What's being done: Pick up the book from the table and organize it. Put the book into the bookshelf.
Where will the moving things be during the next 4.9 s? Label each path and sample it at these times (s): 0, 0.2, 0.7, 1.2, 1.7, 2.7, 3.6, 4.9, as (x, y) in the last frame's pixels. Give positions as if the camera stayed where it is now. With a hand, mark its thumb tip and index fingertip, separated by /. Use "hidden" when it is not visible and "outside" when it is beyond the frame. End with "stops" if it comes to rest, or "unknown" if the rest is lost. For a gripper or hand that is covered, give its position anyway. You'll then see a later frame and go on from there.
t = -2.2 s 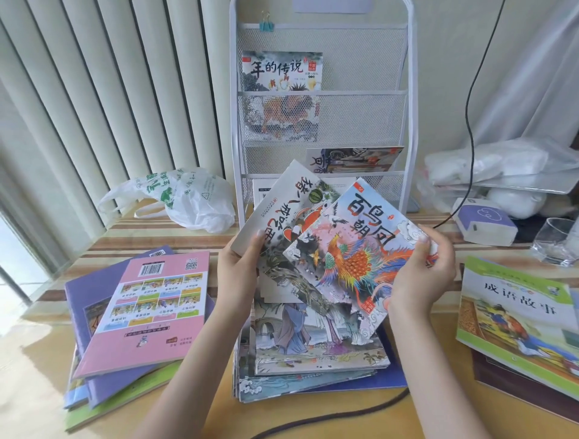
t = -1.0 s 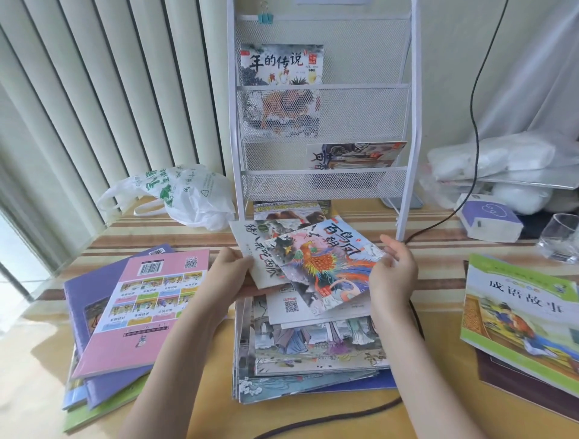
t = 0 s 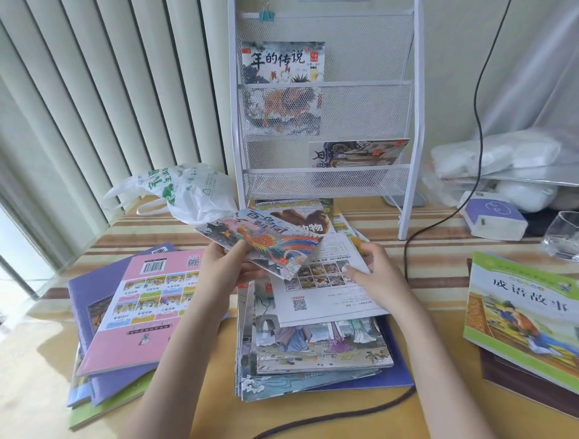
stack of small folk-tale picture books: (327, 282) (343, 273) (374, 198) (290, 240) (285, 251) (314, 275) (318, 243) (312, 312)
picture booklets with phoenix cover: (264, 241) (268, 238) (266, 234) (244, 231) (230, 260) (247, 258) (250, 180) hidden
left hand: (250, 244)/(259, 243) (255, 243)/(260, 241) (249, 242)/(249, 241) (266, 253)/(275, 241) (221, 225)/(262, 236) (254, 281)/(256, 251) (292, 233)/(275, 208) (255, 283)/(260, 289)
right hand: (341, 267)/(358, 245) (363, 256)/(369, 250) (394, 200)/(399, 204) (273, 264)/(272, 243) (309, 271)/(286, 264) (366, 266)/(362, 272) (398, 201)/(368, 193) (331, 277)/(352, 260)

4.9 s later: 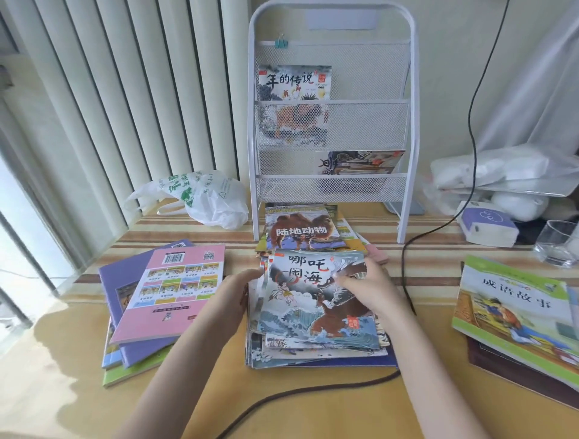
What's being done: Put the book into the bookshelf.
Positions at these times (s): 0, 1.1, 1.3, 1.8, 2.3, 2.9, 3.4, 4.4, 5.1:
stack of small folk-tale picture books: (315, 300) (324, 278) (332, 259) (326, 269) (324, 266) (328, 261) (260, 266) (289, 293) (291, 320)
land animals book with camel cover: (301, 229) (301, 229) (301, 229) (301, 229) (301, 229) (301, 229) (301, 229) (301, 229) (303, 207)
blue aquatic animals book: (375, 359) (375, 359) (375, 359) (375, 359) (375, 359) (375, 359) (336, 323) (387, 319) (387, 331)
left hand: (265, 272)/(269, 278) (308, 228)/(281, 210) (312, 226)/(292, 199) (286, 214)/(293, 198) (285, 219)/(285, 229) (314, 238)/(293, 236) (240, 233)/(239, 251) (280, 260)/(264, 284) (300, 243)/(286, 230)
right hand: (332, 271)/(353, 257) (353, 244)/(351, 234) (355, 224)/(366, 215) (370, 200)/(361, 195) (372, 208)/(371, 225) (402, 206)/(380, 213) (331, 301)/(373, 256) (379, 279)/(366, 264) (333, 230)/(332, 226)

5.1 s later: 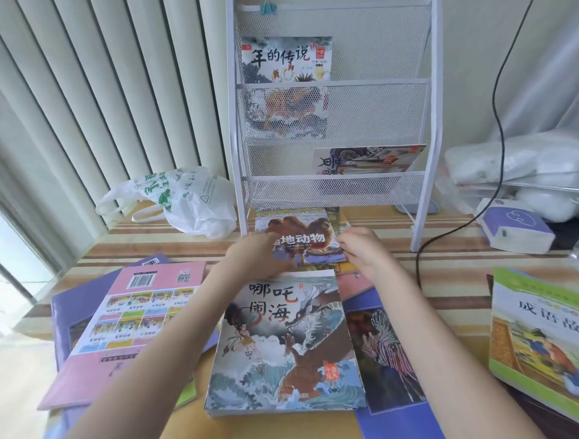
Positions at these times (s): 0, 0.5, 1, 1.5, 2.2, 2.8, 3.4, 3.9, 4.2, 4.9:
land animals book with camel cover: (299, 237) (299, 233) (353, 254) (432, 329) (315, 327) (300, 265) (311, 311) (314, 312) (312, 311) (317, 333)
blue aquatic animals book: (394, 358) (394, 358) (394, 358) (394, 358) (394, 358) (394, 358) (407, 348) (419, 335) (453, 311) (425, 233)
left hand: (297, 259)/(280, 241) (281, 260)/(285, 236) (279, 245)/(290, 214) (326, 255)/(335, 267) (293, 261)/(283, 268) (277, 243)/(270, 258) (285, 285)/(265, 264) (283, 287)/(277, 242) (287, 287)/(280, 256) (357, 248)/(364, 228)
right hand: (336, 240)/(334, 234) (325, 236)/(328, 238) (382, 255)/(373, 255) (443, 311)/(429, 298) (380, 285)/(379, 273) (369, 238)/(351, 237) (404, 291)/(423, 295) (429, 268)/(428, 273) (487, 239)/(484, 234) (466, 162)/(469, 163)

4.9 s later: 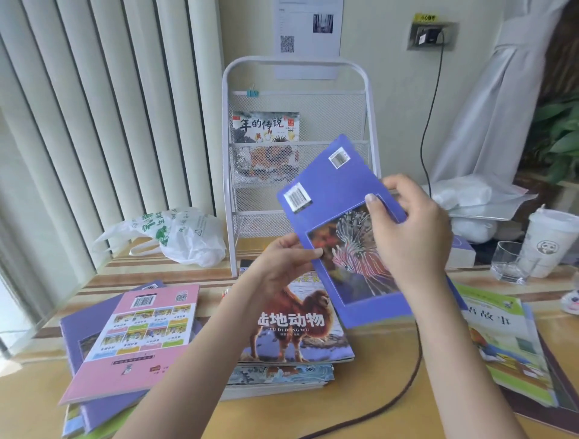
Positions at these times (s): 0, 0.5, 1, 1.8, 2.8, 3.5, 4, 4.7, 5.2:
land animals book with camel cover: (294, 321) (287, 355) (263, 299) (216, 188) hidden hidden hidden hidden hidden
blue aquatic animals book: (362, 240) (304, 287) (296, 316) (277, 255) (280, 328) stops
bird book with purple back cover: (83, 333) (83, 333) (83, 333) (83, 333) (96, 359) (101, 325) (21, 294) (96, 277) (170, 260)
pink book: (140, 337) (140, 337) (140, 337) (140, 337) (140, 335) (150, 318) (141, 333) (151, 338) (151, 338)
left hand: (321, 258)/(325, 243) (239, 281)/(274, 278) (255, 298)/(229, 281) (253, 260)/(251, 245) (90, 338)/(87, 323) (73, 300)/(73, 301) outside (83, 213)/(72, 239) (115, 205)/(114, 249)
right hand: (371, 192)/(373, 193) (341, 248)/(329, 245) (315, 291)/(315, 293) (301, 248)/(301, 241) (134, 354)/(141, 312) (155, 351)/(144, 334) (106, 361)/(119, 353) (168, 258)/(188, 247) (222, 250)/(250, 237)

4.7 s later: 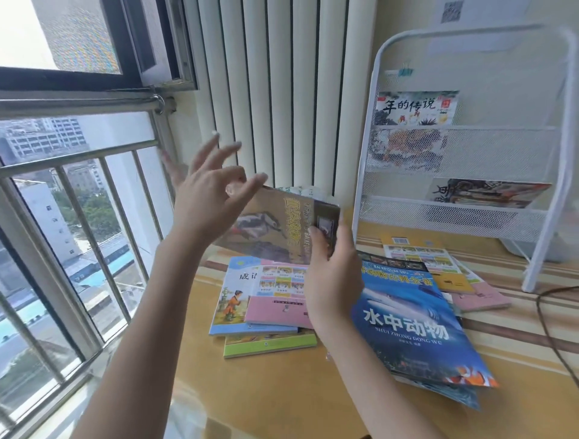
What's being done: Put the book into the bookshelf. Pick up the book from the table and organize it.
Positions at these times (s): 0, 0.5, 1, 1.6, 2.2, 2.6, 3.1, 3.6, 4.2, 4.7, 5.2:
blue aquatic animals book: (412, 317) (412, 317) (397, 275) (381, 229) (390, 196) hidden hidden hidden hidden hidden hidden
bird book with purple back cover: (276, 226) (329, 225) (405, 314) (420, 300) (464, 247) (444, 258) (416, 315) (433, 308) stops
left hand: (268, 174)/(251, 196) (282, 172)/(274, 209) (355, 271)/(336, 276) (390, 261)/(357, 225) (421, 230)/(401, 199) (416, 231)/(401, 226) (391, 286)/(345, 272) (437, 264)/(430, 250) outside (566, 332)/(548, 318) outside/(553, 325)
right hand: (320, 224)/(333, 218) (365, 227)/(390, 220) (429, 300)/(444, 291) (440, 299)/(462, 278) (473, 241)/(474, 229) (454, 252)/(461, 249) (426, 300)/(460, 297) outside outside outside outside

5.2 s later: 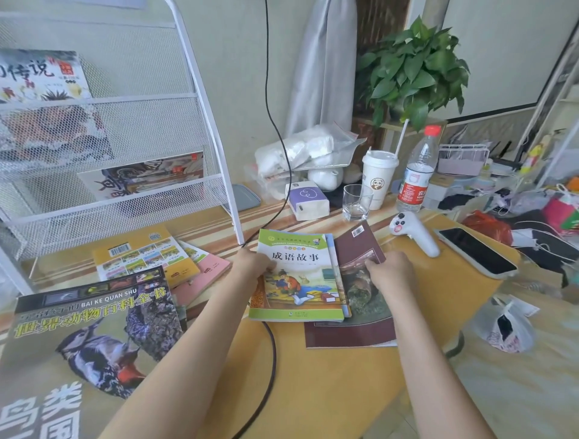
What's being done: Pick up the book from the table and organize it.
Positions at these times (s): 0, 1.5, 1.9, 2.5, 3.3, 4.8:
bird book with purple back cover: (90, 358) (90, 358) (90, 358) (90, 358) (99, 300) (143, 233)
green idiom storybook bundle: (299, 275) (286, 303) stops
reptile book with maroon back cover: (357, 294) hidden (172, 259) (94, 397) (144, 381) (160, 341)

